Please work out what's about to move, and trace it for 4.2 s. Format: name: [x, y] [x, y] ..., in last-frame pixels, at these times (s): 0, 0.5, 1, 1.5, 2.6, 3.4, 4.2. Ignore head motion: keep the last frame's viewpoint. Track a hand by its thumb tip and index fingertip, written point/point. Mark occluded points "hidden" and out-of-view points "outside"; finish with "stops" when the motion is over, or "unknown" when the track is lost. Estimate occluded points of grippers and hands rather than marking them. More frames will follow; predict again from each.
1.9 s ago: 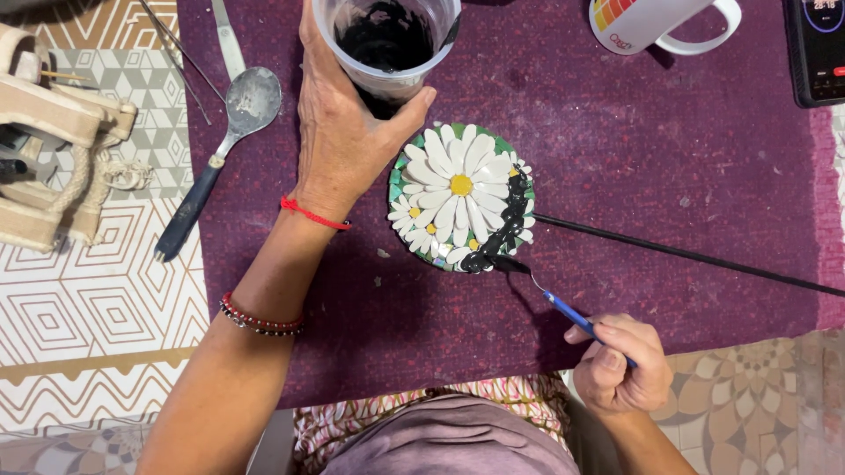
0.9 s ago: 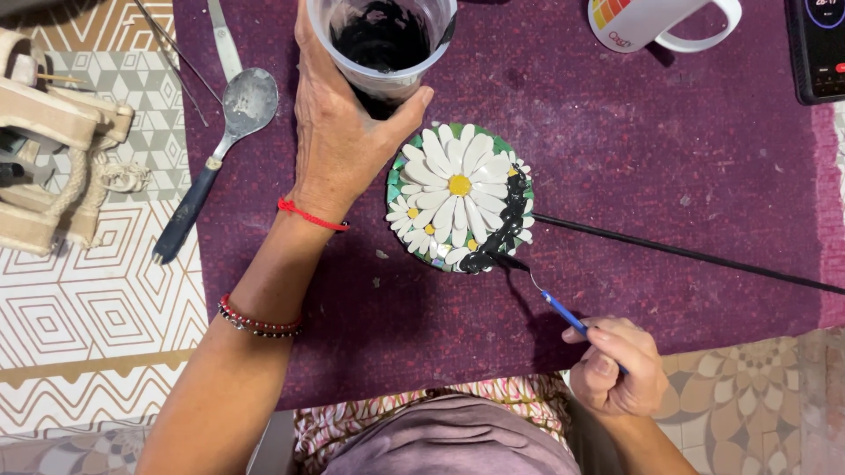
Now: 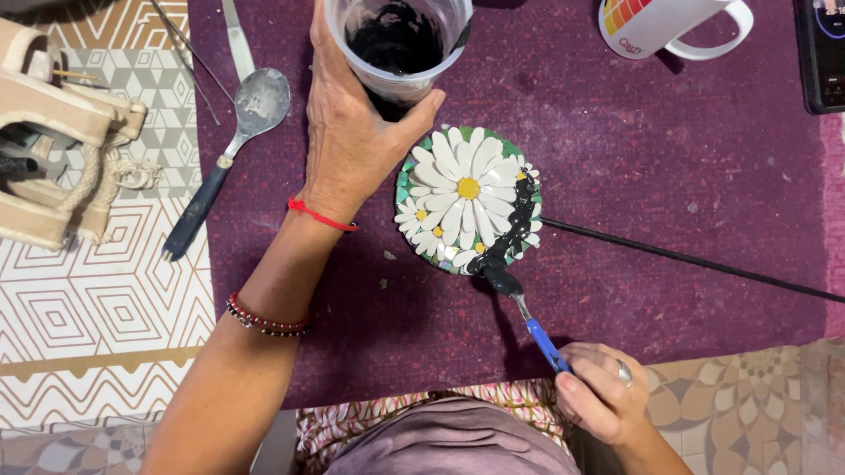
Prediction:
right hand: [558, 382]/[569, 378] [554, 370]/[558, 372] [553, 362]/[557, 367] [557, 385]/[565, 378] [538, 381]/[542, 371] [537, 384]/[544, 375] [535, 394]/[539, 382]

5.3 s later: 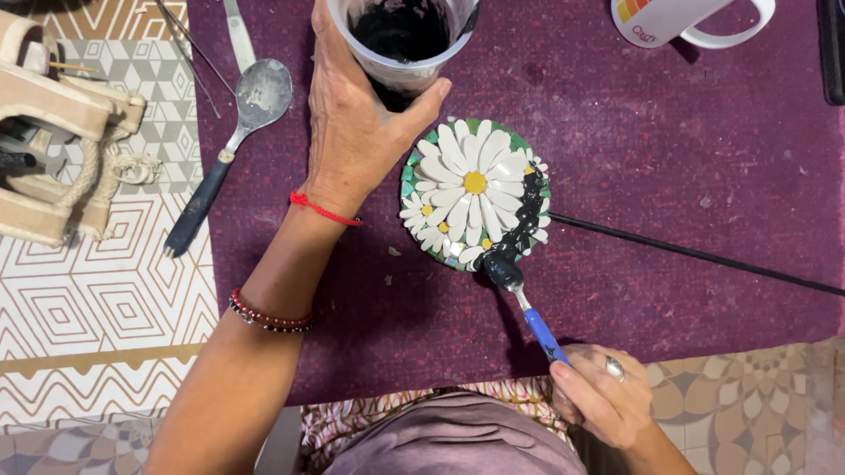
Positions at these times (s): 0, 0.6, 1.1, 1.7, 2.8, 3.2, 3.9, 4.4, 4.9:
clear plastic cup of black paste: [401, 42] [402, 43] [403, 43] [402, 43] [403, 44] [405, 43] [463, 101] [462, 88] [443, 62]
blue-handled palette knife: [532, 318] [528, 318] [526, 319] [531, 320] [530, 317] [526, 318] [510, 157] [476, 135] [548, 143]
left hand: [443, 80]/outside [444, 83]/outside [444, 84]/outside [444, 84]/outside [443, 84]/outside [443, 84]/outside [461, 104]/[450, 14] [410, 82]/[447, 3] [431, 76]/outside
right hand: [576, 366]/[564, 365] [575, 369]/[560, 362] [562, 368]/[557, 363] [564, 376]/[563, 365] [567, 370]/[559, 362] [561, 374]/[560, 364] [534, 226]/[524, 192] [525, 161]/[493, 132] [634, 178]/[604, 148]

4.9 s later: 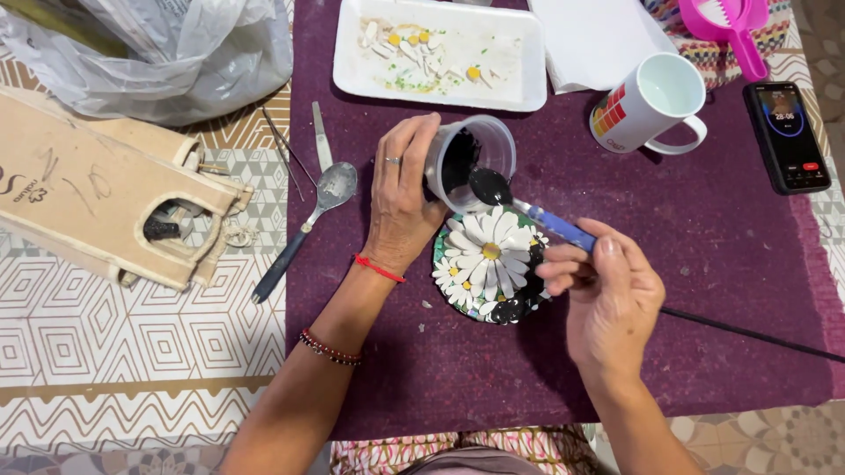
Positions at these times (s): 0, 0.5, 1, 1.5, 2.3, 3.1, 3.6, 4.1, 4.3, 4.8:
clear plastic cup of black paste: [466, 164] [422, 122] [426, 132] [428, 134] stops
blue-handled palette knife: [544, 219] [557, 360] [536, 350] [534, 351] [529, 345] [541, 351] [543, 351] [534, 354] stops
left hand: [457, 171]/[436, 119] [446, 165]/[374, 108] stops
right hand: [608, 244]/[586, 223] [573, 407]/[584, 392] [560, 391]/[557, 386] [559, 391]/[556, 388] [556, 389]/[555, 380] [567, 390]/[569, 386] [571, 393]/[573, 392] [560, 397]/[563, 392] [557, 398]/[560, 393] [562, 401]/[566, 396]

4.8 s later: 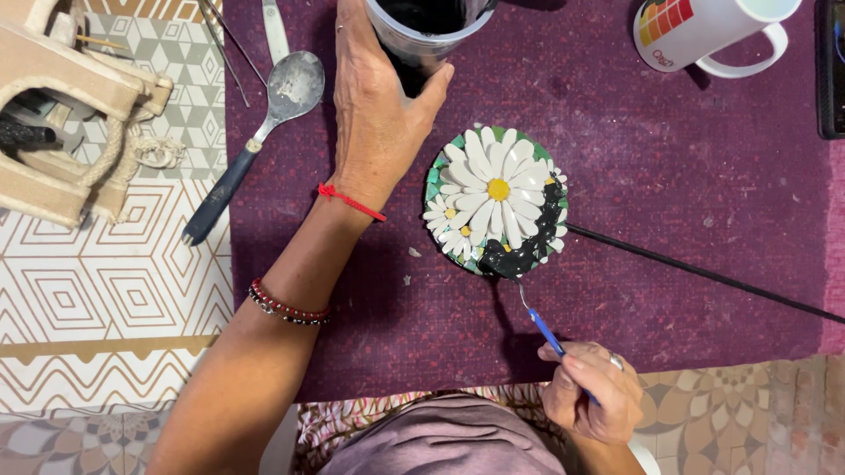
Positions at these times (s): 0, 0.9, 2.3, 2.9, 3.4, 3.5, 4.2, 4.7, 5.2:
right hand: [565, 366]/[570, 361] [578, 371]/[579, 364] [572, 356]/[572, 348] [562, 362]/[563, 352] [566, 367]/[566, 355] [564, 366]/[563, 354] [568, 371]/[567, 357] [576, 359]/[575, 351] [577, 378]/[576, 364]

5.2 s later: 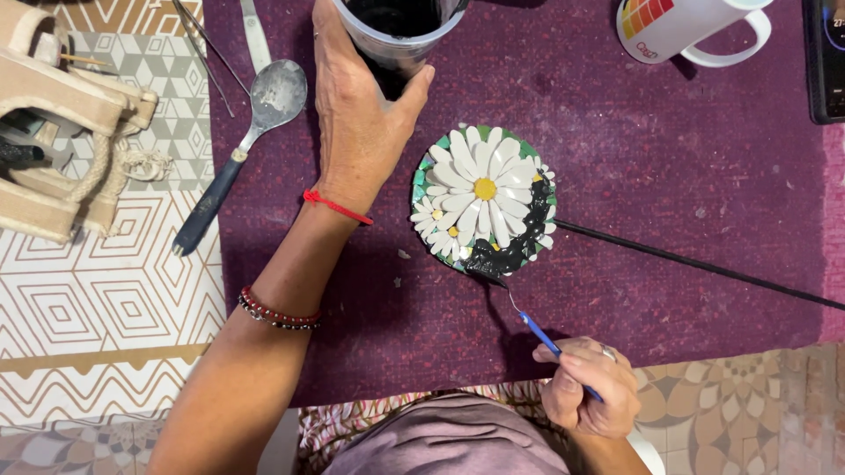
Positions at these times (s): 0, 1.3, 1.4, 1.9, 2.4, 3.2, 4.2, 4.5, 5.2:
clear plastic cup of black paste: [396, 30] [388, 26] [390, 27] [391, 28] [417, 24] [516, 102] [398, 0] [397, 11] [394, 14]
blue-handled palette knife: [529, 322] [558, 309] [559, 309] [550, 318] [625, 294] [517, 132] [637, 277] [588, 306] [576, 302]
left hand: [427, 69]/outside [426, 72]/outside [426, 72]/outside [428, 73]/outside [446, 78]/outside [475, 99]/[487, 25] [440, 73]/outside stops
right hand: [569, 374]/[568, 360] [595, 354]/[596, 346] [596, 356]/[599, 350] [587, 365]/[590, 358] [689, 330]/[690, 318] [547, 180]/[532, 150] [690, 323]/[690, 309] [609, 357]/[608, 342] [593, 355]/[597, 343]

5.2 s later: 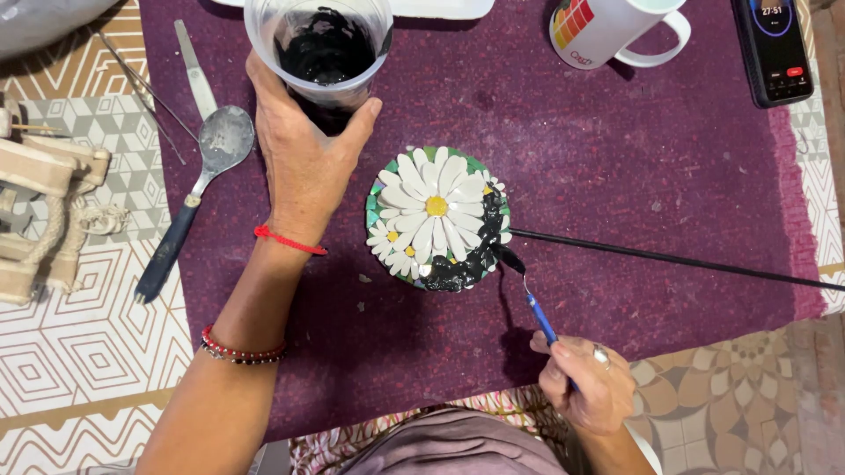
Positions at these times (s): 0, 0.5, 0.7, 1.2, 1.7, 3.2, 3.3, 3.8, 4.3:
blue-handled palette knife: [536, 309] [534, 313] [535, 313] [534, 309] [539, 306] [548, 303] [517, 320] [517, 320] [566, 280]
left hand: [375, 102]/[272, 37] [375, 101]/[275, 37] [374, 101]/[272, 41] [373, 104]/[269, 42] [373, 102]/[272, 40] [374, 104]/[274, 33] [375, 106]/[267, 30] [380, 108]/[218, 13] [293, 163]/[174, 124]
right hand: [557, 360]/[559, 348] [556, 354]/[555, 351] [561, 351]/[558, 349] [561, 353]/[557, 347] [565, 355]/[564, 339] [589, 352]/[591, 335] [553, 365]/[547, 359] [544, 374]/[546, 369] [605, 313]/[606, 277]

